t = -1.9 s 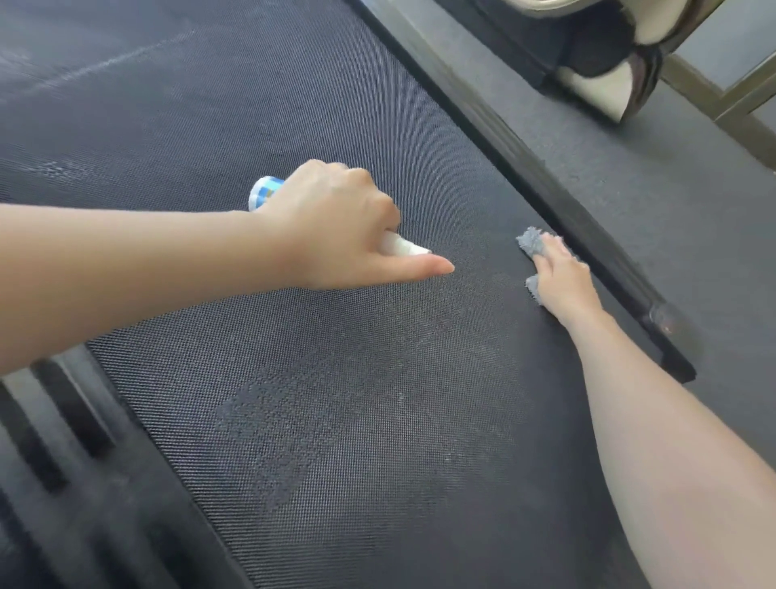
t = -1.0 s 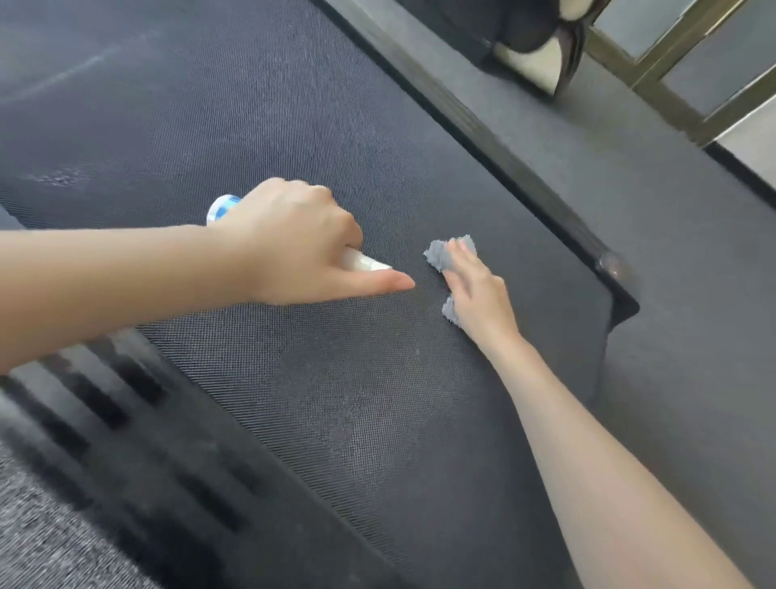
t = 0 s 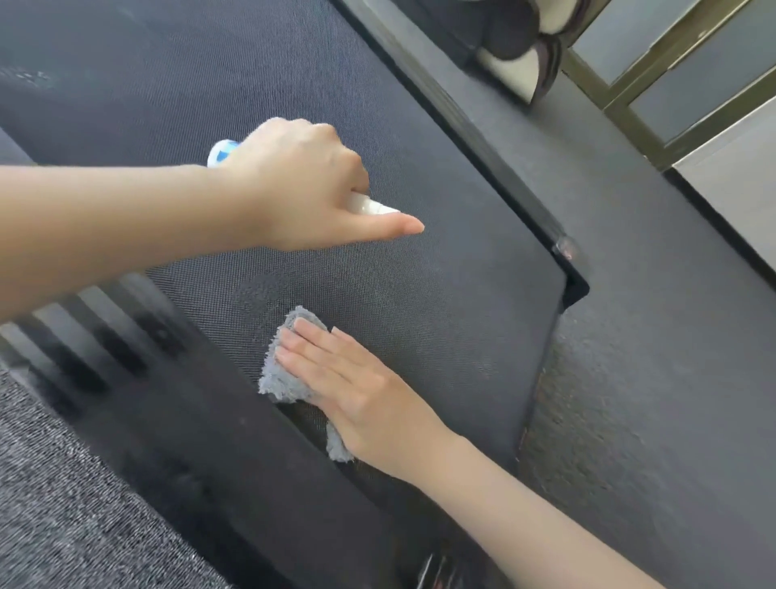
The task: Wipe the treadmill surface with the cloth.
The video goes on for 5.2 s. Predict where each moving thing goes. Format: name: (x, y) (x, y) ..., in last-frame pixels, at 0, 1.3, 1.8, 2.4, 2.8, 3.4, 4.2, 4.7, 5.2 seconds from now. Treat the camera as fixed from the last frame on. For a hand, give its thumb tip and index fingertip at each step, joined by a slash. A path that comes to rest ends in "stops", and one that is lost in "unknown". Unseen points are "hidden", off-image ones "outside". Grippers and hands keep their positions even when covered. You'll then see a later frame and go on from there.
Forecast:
white spray bottle with blue label: (366, 205) (407, 249) (443, 249) (463, 267) (478, 286) (481, 315) (478, 313) (495, 312) (502, 308)
gray fluffy cloth: (291, 370) (502, 238) (531, 250) (470, 299) (391, 398) (399, 471) (497, 317) (542, 278) (548, 274)
left hand: (421, 226)/(320, 215) (448, 269)/(365, 256) (485, 271)/(399, 254) (515, 296)/(412, 270) (533, 319)/(422, 285) (536, 349)/(426, 313) (525, 339)/(430, 315) (544, 340)/(445, 311) (549, 331)/(452, 307)
right hand: (316, 377)/(287, 341) (508, 244)/(506, 227) (538, 258)/(534, 253) (472, 310)/(469, 277) (398, 412)/(385, 366) (423, 469)/(391, 446) (506, 330)/(495, 300) (547, 286)/(543, 266) (554, 280)/(551, 266)

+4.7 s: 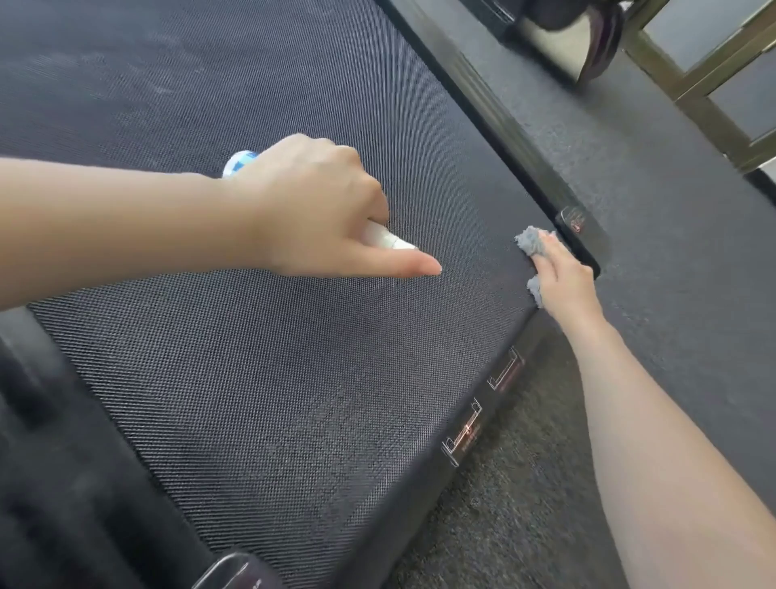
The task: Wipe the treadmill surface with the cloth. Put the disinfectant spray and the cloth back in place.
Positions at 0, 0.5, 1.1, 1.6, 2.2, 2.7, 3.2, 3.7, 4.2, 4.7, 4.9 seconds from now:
white spray bottle with blue label: (381, 237) (392, 233) (357, 250) (295, 259) (278, 246) (283, 176) (276, 131) outside outside hidden hidden
gray fluffy cloth: (532, 248) (542, 244) (402, 346) (254, 469) (287, 478) (306, 478) (356, 358) (455, 148) outside hidden hidden
left hand: (436, 276)/(326, 238) (447, 264)/(336, 232) (424, 303)/(288, 245) (367, 328)/(226, 249) (348, 314)/(219, 247) (375, 249)/(237, 194) (333, 170)/(302, 148) outside outside unknown
right hand: (536, 257)/(535, 234) (548, 251)/(549, 236) (407, 361)/(406, 315) (258, 499)/(255, 422) (284, 421)/(309, 375) (337, 389)/(344, 388) (409, 287)/(416, 288) (547, 44)/(582, 18) outside unknown

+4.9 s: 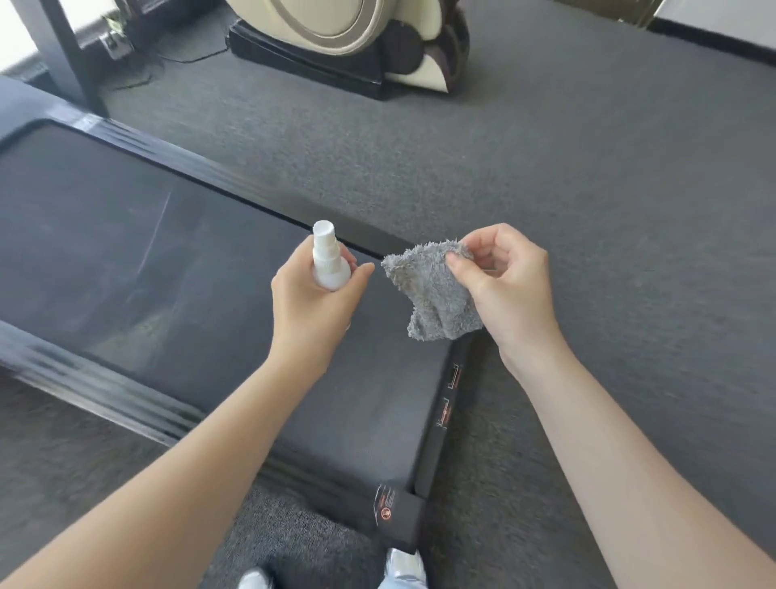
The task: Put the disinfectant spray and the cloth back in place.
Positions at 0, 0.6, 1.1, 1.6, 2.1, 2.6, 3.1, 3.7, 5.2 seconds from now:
white spray bottle with blue label: (331, 273) outside hidden hidden hidden hidden hidden hidden hidden
gray fluffy cloth: (434, 289) outside hidden hidden hidden hidden hidden hidden hidden
left hand: (365, 264)/(346, 273) outside unknown

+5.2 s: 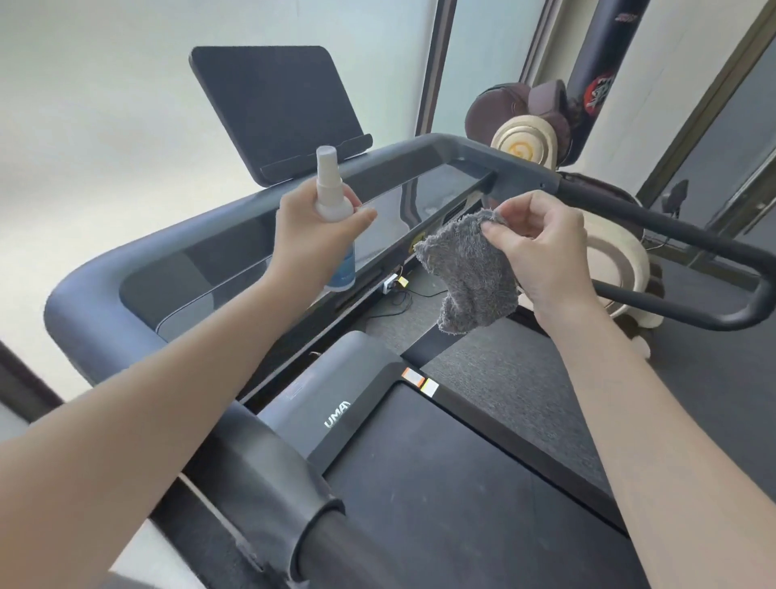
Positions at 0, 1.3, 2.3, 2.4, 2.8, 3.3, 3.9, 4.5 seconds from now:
white spray bottle with blue label: (335, 213) (303, 200) (296, 209) stops
gray fluffy cloth: (470, 271) (422, 255) (423, 230) (429, 230) (446, 232) (454, 233) (471, 225) (500, 228)
left hand: (375, 206)/(357, 205) (336, 209)/(310, 177) (391, 171)/(403, 198) (409, 175)/(420, 208) (437, 154)/(418, 203) (440, 168)/(441, 220) (439, 203)/(455, 205) (454, 256)/(450, 247)
right hand: (484, 217)/(492, 216) (435, 206)/(441, 205) (450, 162)/(458, 158) (461, 162)/(470, 159) (504, 173)/(509, 181) (525, 165)/(530, 173) (547, 155)/(551, 165) (569, 141)/(572, 148)

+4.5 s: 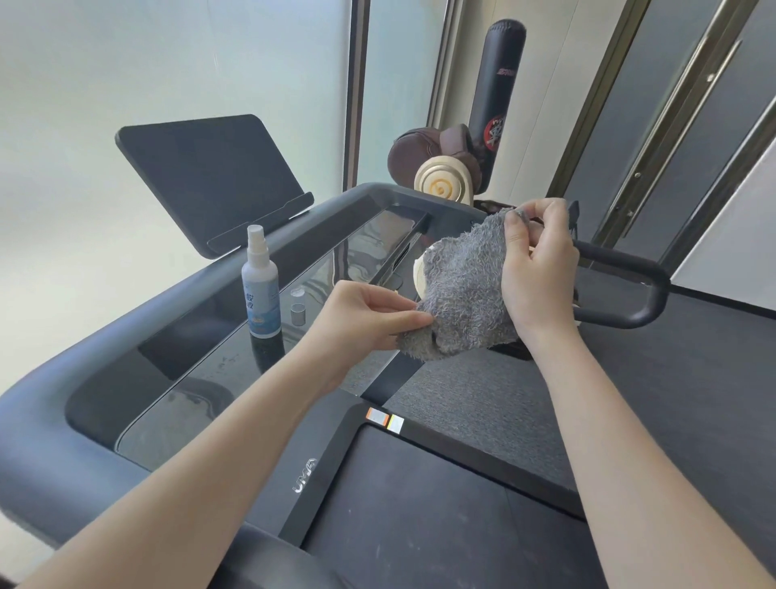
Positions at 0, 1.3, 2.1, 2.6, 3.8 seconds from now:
gray fluffy cloth: (467, 289) (428, 317) (424, 324) (409, 315) (430, 316)
left hand: (430, 320)/(424, 310) (420, 289)/(415, 263) (422, 290)/(418, 267) (402, 266)/(416, 257) (424, 284)/(445, 256)
right hand: (512, 212)/(514, 216) (444, 283)/(441, 271) (428, 289)/(435, 287) (447, 279)/(452, 282) (448, 246)/(450, 247)

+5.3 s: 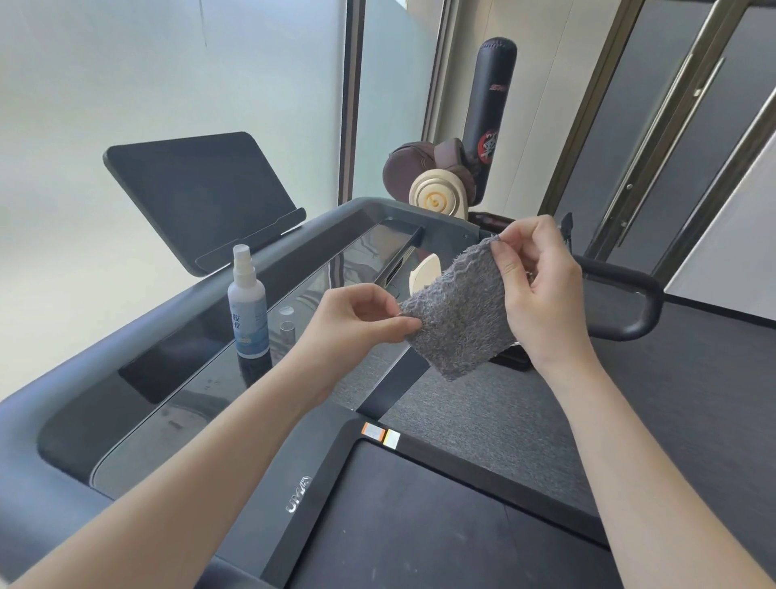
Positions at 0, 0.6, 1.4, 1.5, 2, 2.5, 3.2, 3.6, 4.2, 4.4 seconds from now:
gray fluffy cloth: (463, 311) (443, 329) (420, 306) (423, 301) (409, 300) (390, 302) (229, 375) (212, 394) (216, 408) (214, 406)
left hand: (420, 326)/(401, 323) (443, 306)/(422, 271) (423, 258)/(421, 260) (420, 252)/(417, 254) (376, 250)/(374, 259) (338, 261)/(334, 271) (186, 344)/(172, 357) (187, 404)/(149, 377) (202, 418)/(160, 406) (233, 417)/(165, 380)
right hand: (493, 239)/(498, 241) (455, 254)/(457, 250) (485, 255)/(448, 260) (484, 269)/(446, 276) (460, 257)/(436, 286) (438, 246)/(441, 284) (256, 318)/(252, 309) (232, 362)/(227, 322) (234, 376)/(223, 341) (242, 378)/(231, 353)

